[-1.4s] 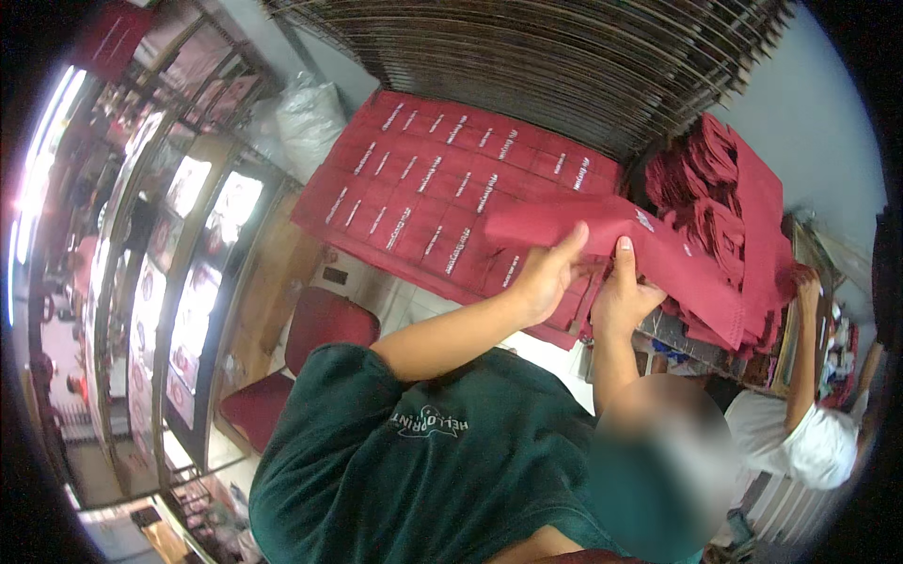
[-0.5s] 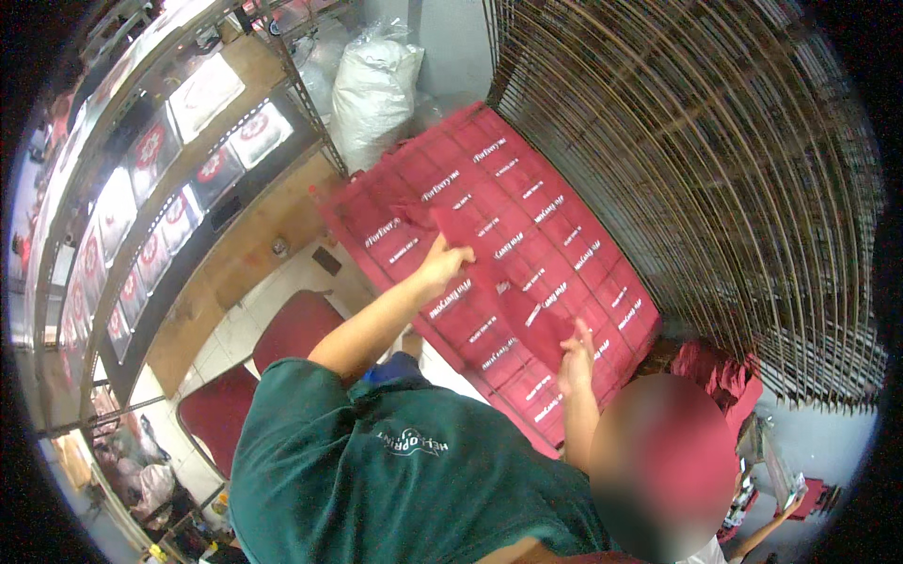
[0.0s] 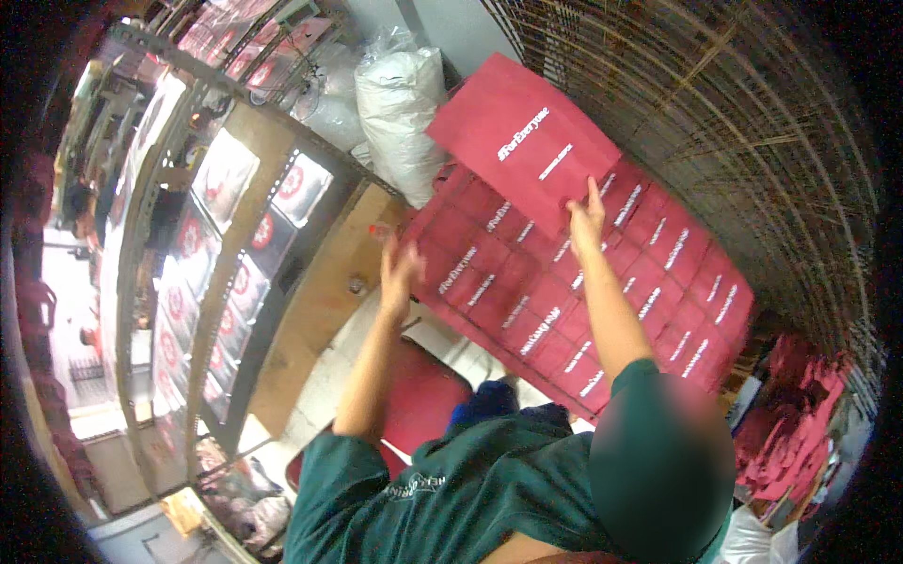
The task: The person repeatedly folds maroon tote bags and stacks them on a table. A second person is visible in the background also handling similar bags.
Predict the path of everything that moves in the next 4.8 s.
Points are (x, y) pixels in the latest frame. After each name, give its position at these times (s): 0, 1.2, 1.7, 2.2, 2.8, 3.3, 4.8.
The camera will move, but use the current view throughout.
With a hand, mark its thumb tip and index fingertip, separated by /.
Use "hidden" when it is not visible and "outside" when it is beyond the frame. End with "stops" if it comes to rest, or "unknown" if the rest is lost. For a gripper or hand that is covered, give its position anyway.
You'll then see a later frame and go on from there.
maroon printed tote bag: (525, 141) (542, 153) stops
left hand: (416, 252)/(399, 234) (418, 400)/(406, 386) (431, 394)/(418, 383) (476, 410)/(470, 388) (538, 399)/(529, 388) (513, 398)/(508, 378) (541, 431)/(541, 411)
right hand: (569, 204)/(588, 178) (582, 187)/(596, 175) (618, 353)/(668, 277) unknown

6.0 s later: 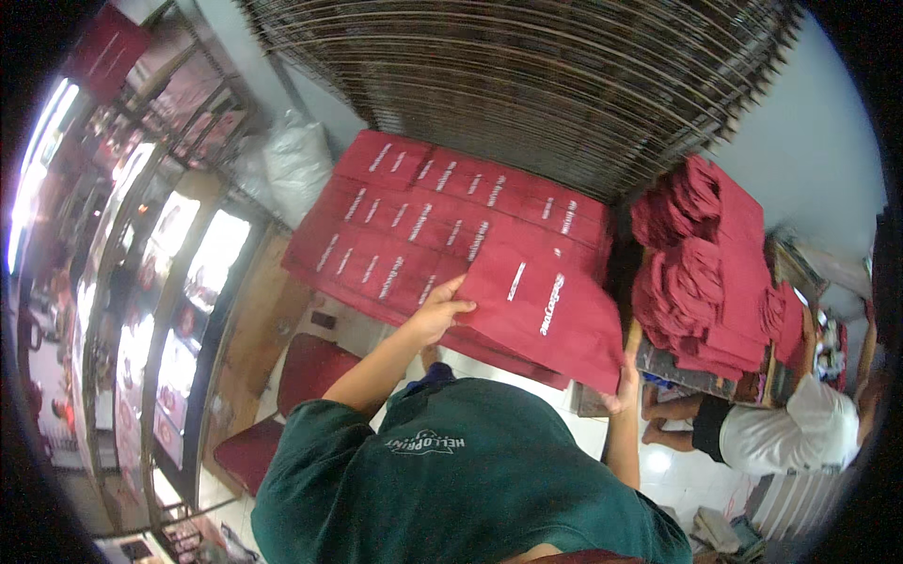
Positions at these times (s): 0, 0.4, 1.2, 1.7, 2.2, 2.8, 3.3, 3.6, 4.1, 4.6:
maroon printed tote bag: (543, 300) (467, 326) (456, 178) (453, 179) (453, 183) (457, 185) (445, 171) stops
maroon printed tote bag: hidden hidden hidden hidden hidden hidden hidden hidden (789, 319) (747, 280)
left hand: (474, 306)/(478, 276) (422, 315)/(431, 301) (350, 342)/(349, 343) (327, 404)/(323, 400) (319, 381)/(318, 386) (324, 376)/(321, 386) (339, 378)/(335, 381) (373, 356)/(367, 353) (415, 349)/(407, 340) (405, 363)/(395, 355)
right hand: (628, 352)/(609, 342) (545, 338)/(558, 337) (506, 221)/(507, 219) (501, 215)/(504, 214) (500, 220)/(503, 218) (510, 217)/(526, 218) (512, 233)/(538, 228) (559, 273)/(578, 259) (750, 368)/(740, 358) (751, 317)/(780, 338)

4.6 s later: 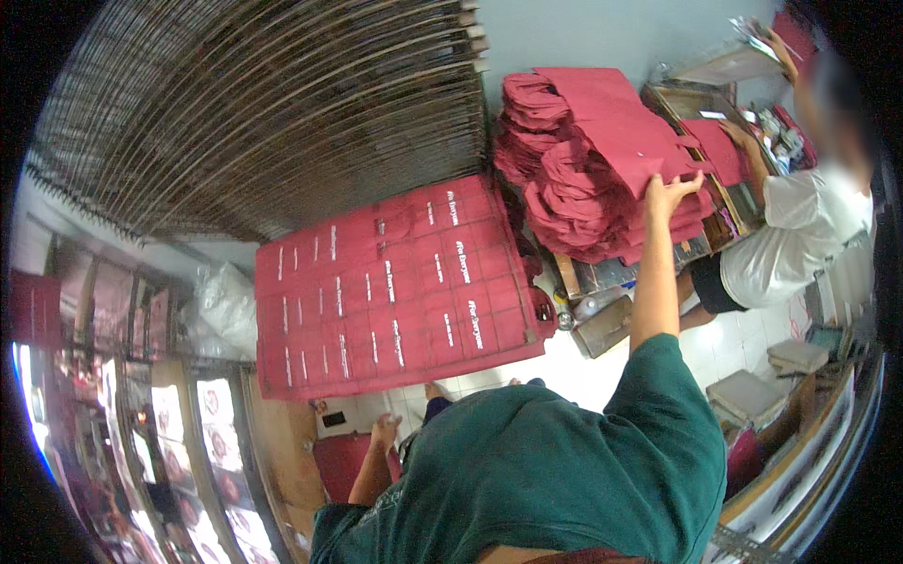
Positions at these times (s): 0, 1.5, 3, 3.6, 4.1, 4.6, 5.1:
maroon printed tote bag: (632, 144) (363, 328) (386, 227) (381, 225) stops
left hand: (398, 416)/(388, 415) (373, 301)/(403, 295) (364, 488)/(340, 493) (406, 540)/(390, 550) (414, 540)/(404, 547) (394, 530)/(401, 530) (368, 445)/(361, 441)
right hand: (659, 173)/(702, 169) (521, 407)/(488, 427) (442, 242)/(438, 232) (437, 236)/(434, 225) (435, 234)/(452, 221) (442, 262)/(465, 243) (634, 212)/(658, 205)

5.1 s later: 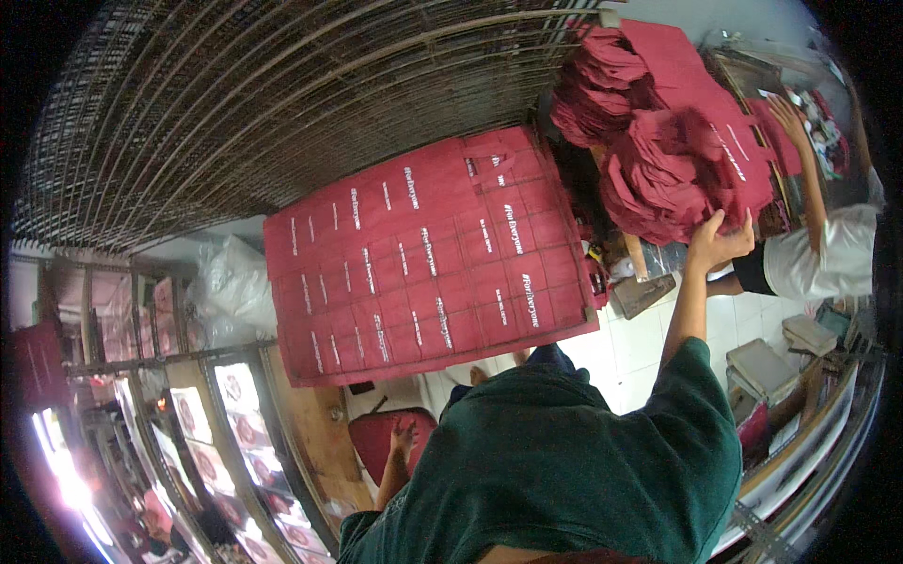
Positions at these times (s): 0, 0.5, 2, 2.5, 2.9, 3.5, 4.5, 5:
maroon printed tote bag: (727, 152) (725, 152) (477, 365) (401, 369) (416, 398) (461, 361) (486, 170) (485, 165)
left hand: (414, 424)/(404, 418) (410, 423)/(399, 417) (379, 378)/(382, 346) (331, 407)/(320, 365) (351, 423)/(327, 382) (399, 388)/(384, 347) (444, 420)/(425, 400) (446, 420)/(432, 401)
right hand: (721, 209)/(747, 208) (723, 217)/(731, 202) (643, 371)/(593, 345) (498, 381)/(524, 340) (508, 386)/(525, 337) (557, 352)/(550, 333) (550, 176)/(554, 166) (557, 194)/(566, 183)

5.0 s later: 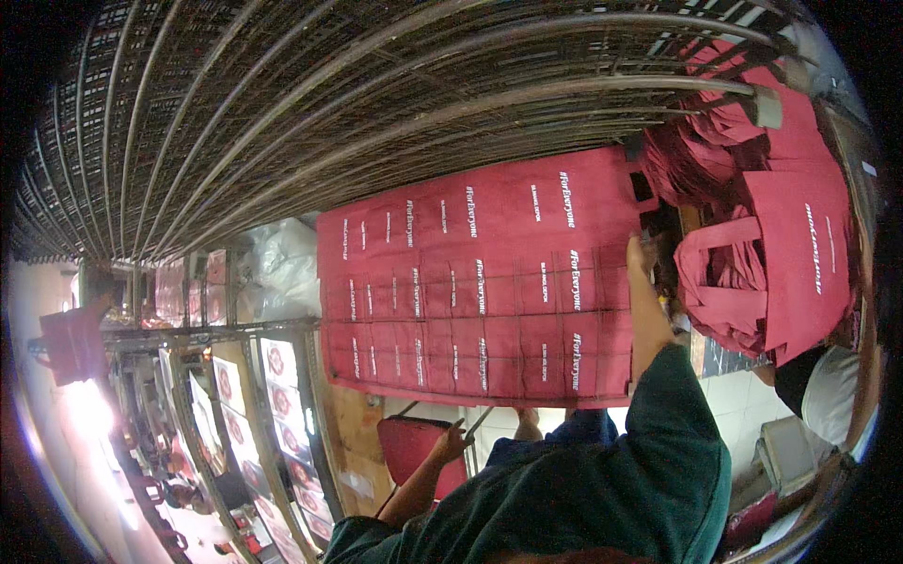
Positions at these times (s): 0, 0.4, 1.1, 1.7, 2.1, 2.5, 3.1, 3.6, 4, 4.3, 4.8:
maroon printed tote bag: (804, 254) (804, 254) (708, 347) (344, 380) (386, 401) (327, 347) (359, 300) (357, 297) (358, 296) (358, 296) (350, 301)
left hand: (471, 442)/(463, 420) (481, 410)/(472, 390) (584, 452)/(581, 383) (400, 397)/(390, 390) (372, 409)/(362, 397) (314, 369)/(304, 355) (423, 495)/(414, 491) (410, 484)/(408, 482) (405, 485)/(405, 484) (404, 485)/(404, 485) (412, 472)/(411, 468)
right hand: (635, 240)/(647, 228) (749, 350)/(778, 330) (632, 369)/(627, 354) (483, 369)/(498, 324) (484, 380)/(487, 361) (404, 356)/(394, 321) (403, 317)/(402, 291) (403, 315)/(406, 289) (403, 313)/(408, 288) (404, 311)/(409, 286) (414, 341)/(412, 319)

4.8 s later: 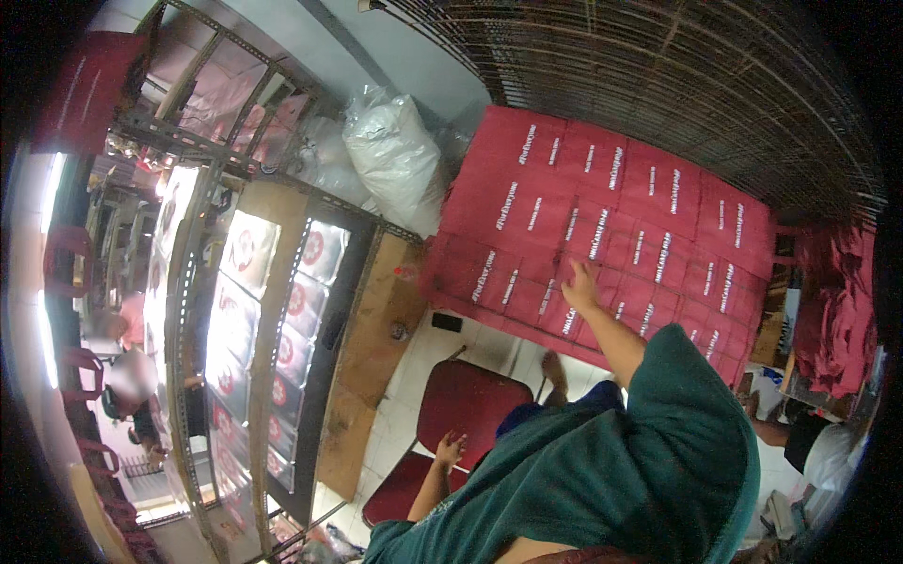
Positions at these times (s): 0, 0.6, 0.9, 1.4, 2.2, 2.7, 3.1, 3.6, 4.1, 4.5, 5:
maroon printed tote bag: hidden hidden hidden hidden (847, 371) (816, 406) (795, 373) (657, 347) (631, 259) (606, 243) (604, 241)
left hand: (464, 435)/(454, 430) (511, 367)/(504, 356) (543, 359)/(535, 345) (555, 392)/(541, 377) (707, 366)/(692, 355) (770, 393)/(788, 357) (732, 389)/(745, 341) (592, 351)/(589, 318) (562, 271)/(568, 242) (518, 290)/(503, 277) (468, 412)/(455, 405)
right hand: (565, 283)/(573, 259) (731, 364)/(746, 350) (773, 388)/(786, 381) (849, 394)/(845, 390) unknown

